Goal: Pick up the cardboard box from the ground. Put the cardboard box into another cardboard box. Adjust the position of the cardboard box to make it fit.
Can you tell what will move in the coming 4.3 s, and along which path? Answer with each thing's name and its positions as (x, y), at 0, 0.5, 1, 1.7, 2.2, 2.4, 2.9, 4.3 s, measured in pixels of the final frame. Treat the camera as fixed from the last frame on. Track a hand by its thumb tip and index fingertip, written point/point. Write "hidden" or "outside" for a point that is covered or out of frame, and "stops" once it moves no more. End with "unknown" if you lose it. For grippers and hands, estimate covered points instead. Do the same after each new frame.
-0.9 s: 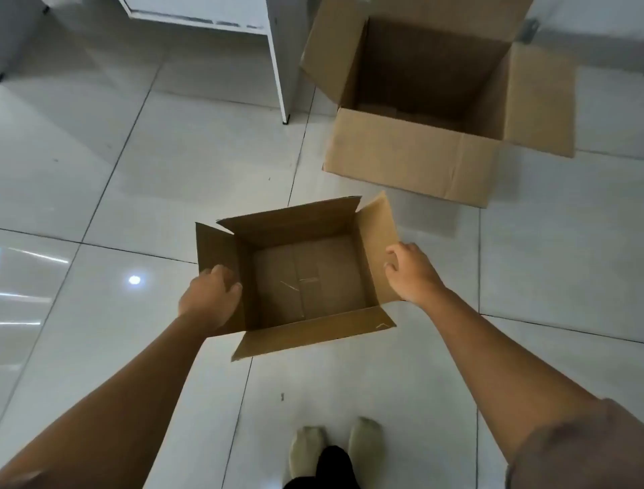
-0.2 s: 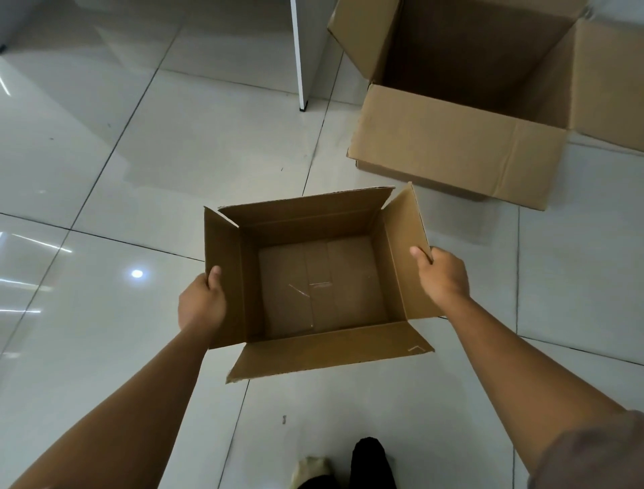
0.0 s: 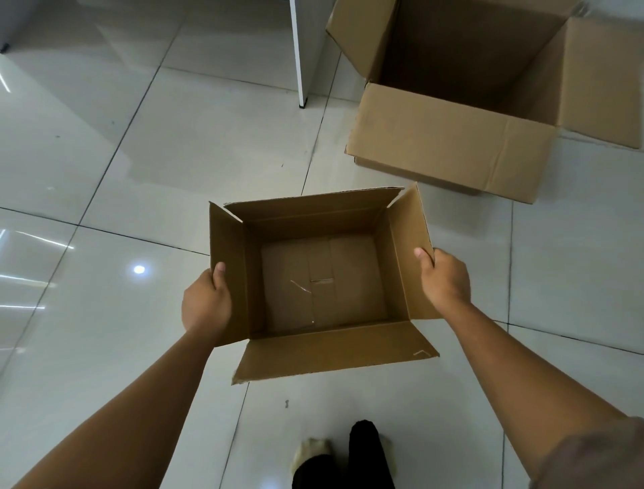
small open cardboard box: (322, 280) (387, 284) (556, 57) outside outside (490, 15) (469, 51) (447, 41)
large open cardboard box: (465, 73) (465, 73) (465, 73) (465, 73) (465, 73) (465, 73) (465, 73) (442, 61)
left hand: (216, 262)/(220, 290) (189, 203)/(191, 259) outside outside outside outside (390, 16)/(388, 24) (370, 50)/(345, 24)
right hand: (420, 247)/(424, 269) (580, 238)/(567, 276) outside outside outside/(609, 10) (582, 23)/(571, 41) (570, 63)/(558, 66) (514, 84)/(541, 72)

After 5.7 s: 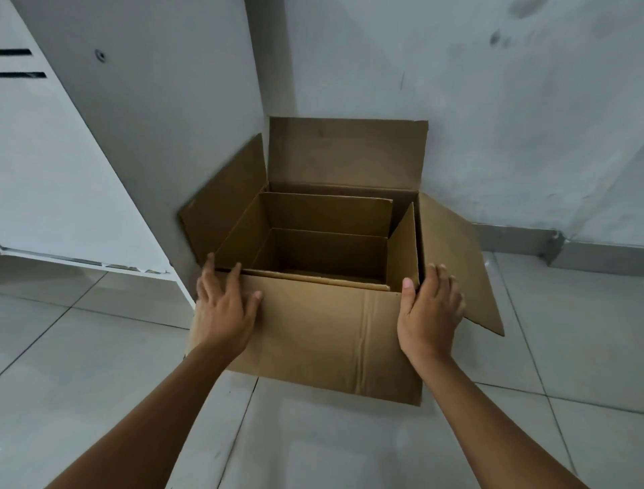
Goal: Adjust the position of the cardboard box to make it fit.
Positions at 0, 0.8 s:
small open cardboard box: (322, 245) (327, 220)
large open cardboard box: (327, 262) (332, 236)
left hand: (257, 288)/(235, 262) (275, 258)/(257, 229)
right hand: (409, 283)/(430, 270) (402, 255)/(425, 235)

